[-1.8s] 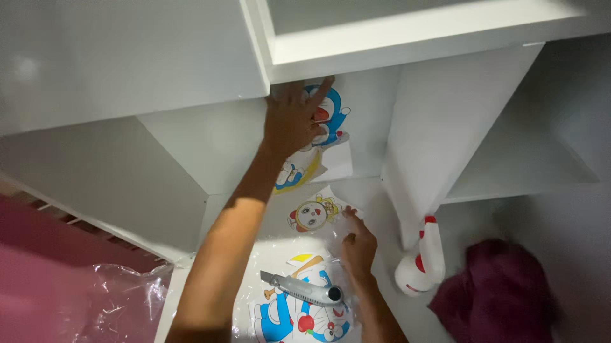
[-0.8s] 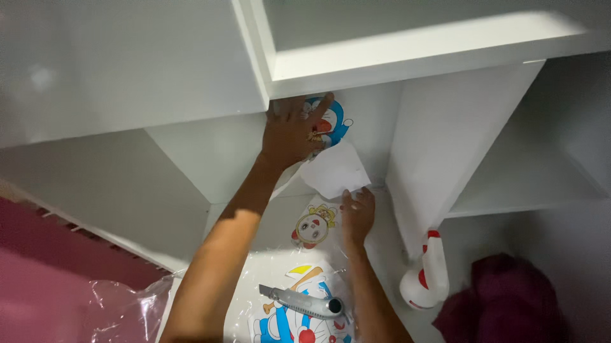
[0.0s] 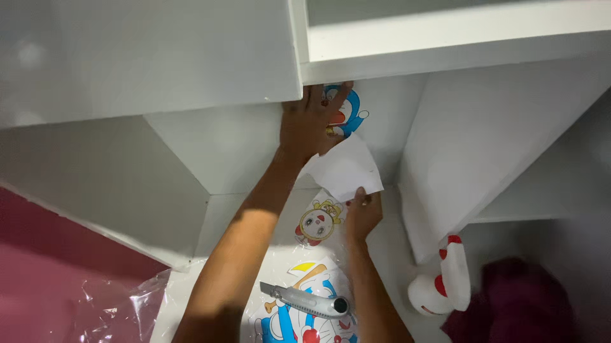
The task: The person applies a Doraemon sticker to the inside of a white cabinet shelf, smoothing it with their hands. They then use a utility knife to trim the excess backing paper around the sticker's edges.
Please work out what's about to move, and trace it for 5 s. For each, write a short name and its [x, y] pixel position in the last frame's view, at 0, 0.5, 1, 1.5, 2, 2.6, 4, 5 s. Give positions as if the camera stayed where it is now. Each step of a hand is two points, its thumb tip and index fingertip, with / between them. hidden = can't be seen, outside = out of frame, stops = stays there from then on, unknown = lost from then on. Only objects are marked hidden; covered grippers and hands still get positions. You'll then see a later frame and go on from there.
sticker sheet with Doraemon on a moon: [341, 170] [344, 171] [346, 174] [344, 177] [342, 182] [349, 196] [342, 196] [340, 201]
left hand: [342, 127]/[356, 82] [351, 127]/[362, 84] [345, 132]/[357, 88] [347, 140]/[356, 95] [347, 144]/[355, 104] [344, 163]/[355, 135] [301, 147]/[326, 131] [358, 140]/[353, 74]
right hand: [365, 193]/[361, 191] [372, 186]/[367, 190] [374, 197]/[372, 194] [379, 202]/[378, 202] [383, 207]/[376, 201] [387, 209]/[381, 204] [383, 205]/[376, 200] [382, 210]/[372, 205]

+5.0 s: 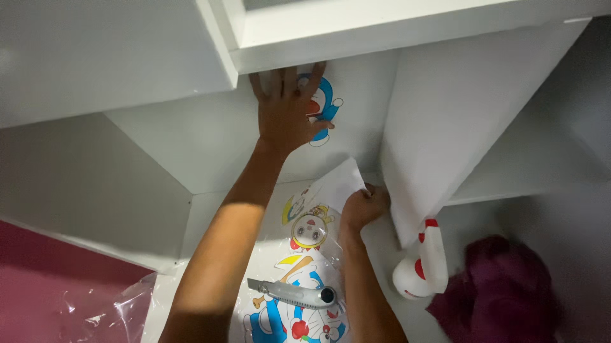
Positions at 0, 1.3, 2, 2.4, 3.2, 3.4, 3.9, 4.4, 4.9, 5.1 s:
sticker sheet with Doraemon on a moon: [325, 192] [322, 187] [227, 271] outside [247, 318] [244, 308] [260, 301] [262, 288] [257, 234] [248, 191]
left hand: [336, 129]/[324, 61] [258, 205]/[245, 179] [225, 337]/[227, 290] outside outside outside/[211, 342] [223, 335]/[220, 327] [214, 321]/[219, 325] [204, 258]/[210, 258] [203, 214]/[204, 213]
right hand: [367, 198]/[357, 194] [366, 180]/[367, 177] [262, 260]/[237, 249] outside [294, 305]/[291, 291] [296, 296]/[292, 287] [301, 297]/[304, 280] [309, 287]/[311, 268] [302, 243]/[306, 226] [285, 198]/[292, 180]

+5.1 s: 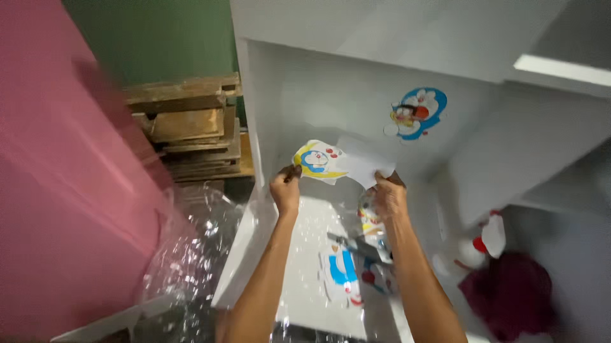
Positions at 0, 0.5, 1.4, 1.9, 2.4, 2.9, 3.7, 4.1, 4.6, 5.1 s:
sticker sheet with Doraemon on a moon: [344, 162] [349, 142] [358, 143] [361, 152] [347, 159] [342, 165] [344, 174] [345, 174] [357, 163] [387, 199]
left hand: [303, 168]/[298, 169] [306, 147]/[309, 151] [321, 149]/[319, 146] [329, 161]/[324, 160] [326, 153]/[322, 161] [322, 152]/[321, 164] [331, 147]/[335, 153] [334, 151]/[338, 160] [339, 137]/[344, 146] [353, 196]/[342, 172]
right hand: [373, 175]/[378, 165] [379, 144]/[384, 133] [390, 132]/[399, 130] [397, 142]/[404, 139] [353, 150]/[350, 133] [347, 143]/[346, 145] [346, 152]/[344, 156] [349, 152]/[347, 159] [359, 151]/[362, 148] [403, 174]/[402, 179]

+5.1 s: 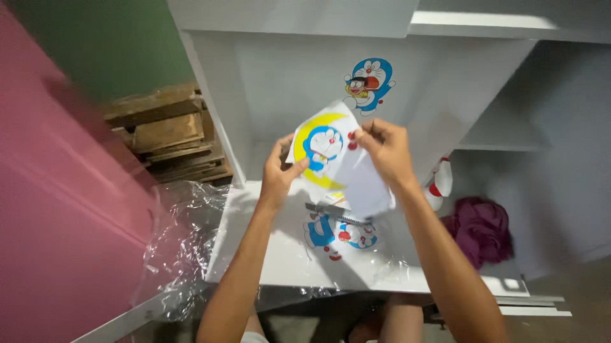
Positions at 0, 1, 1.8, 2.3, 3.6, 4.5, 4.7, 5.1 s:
sticker sheet with Doraemon on a moon: [342, 160] [314, 242] [319, 239] [316, 192] [313, 205] [273, 210] [266, 208] [288, 202]
utility knife: [340, 213] [340, 213] [340, 213] [340, 213] hidden [336, 211] [332, 215] [356, 200]
left hand: [312, 162]/[303, 144] [300, 205]/[302, 206] [310, 218]/[316, 202] [292, 194]/[295, 176] [295, 220]/[287, 211] [259, 213]/[251, 207] [247, 204]/[252, 201] [259, 215]/[259, 208]
right hand: [352, 136]/[352, 140] [320, 206]/[320, 211] [321, 212]/[324, 221] [305, 189]/[309, 189] [341, 177]/[339, 183] [340, 210]/[337, 194] [338, 234]/[339, 207] [357, 211]/[357, 207]

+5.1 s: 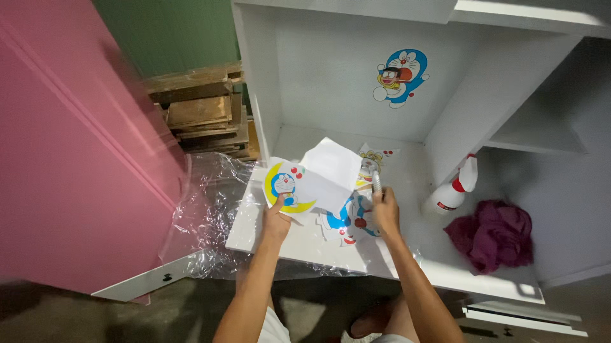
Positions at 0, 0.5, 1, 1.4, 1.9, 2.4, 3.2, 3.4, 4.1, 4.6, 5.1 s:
sticker sheet with Doraemon on a moon: [311, 181] [306, 191] [323, 211] [315, 198] [320, 206] [324, 207] [321, 204] [322, 205] [323, 202] stops
utility knife: [377, 188] [358, 197] [384, 186] [352, 200] [356, 213] [362, 216] [360, 216] [362, 216] [364, 215] [363, 214] [359, 213]
left hand: [283, 191]/[283, 184] [283, 191]/[282, 185] [293, 199]/[295, 190] [307, 176]/[307, 171] [316, 176]/[320, 181] [321, 175]/[324, 177] [322, 171]/[324, 176] [324, 173]/[326, 177] [332, 173]/[330, 175] stops
right hand: [377, 198]/[378, 195] [345, 192]/[350, 205] [368, 191]/[377, 195] [342, 197]/[337, 174] [345, 201]/[331, 177] [354, 201]/[335, 180] [353, 202]/[336, 178] [354, 201]/[337, 178] [356, 201]/[340, 177] [355, 200]/[338, 175] [352, 197]/[337, 175]

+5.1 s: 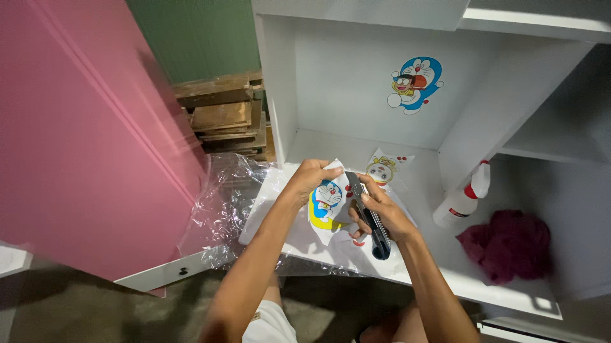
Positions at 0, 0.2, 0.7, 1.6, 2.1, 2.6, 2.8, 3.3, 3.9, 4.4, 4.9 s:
sticker sheet with Doraemon on a moon: [331, 201] [330, 200] [341, 180] [325, 186] [317, 188] [346, 198] [340, 205] [347, 220] stops
utility knife: [368, 215] [367, 215] [371, 205] [383, 196] [361, 214] [384, 214] [390, 209] [387, 215] stops
left hand: [344, 175]/[343, 176] [341, 176]/[340, 176] [326, 182]/[323, 173] [306, 172]/[302, 168] [335, 189]/[351, 193] [358, 166]/[353, 163] [381, 104]/[365, 65] [404, 76]/[369, 46] [397, 82]/[370, 51] stops
right hand: [361, 200]/[348, 178] [361, 200]/[347, 178] [373, 189]/[368, 170] [369, 189]/[380, 174] [355, 196]/[365, 185] [370, 207]/[377, 197] [377, 203]/[380, 192] [374, 210]/[373, 199] stops

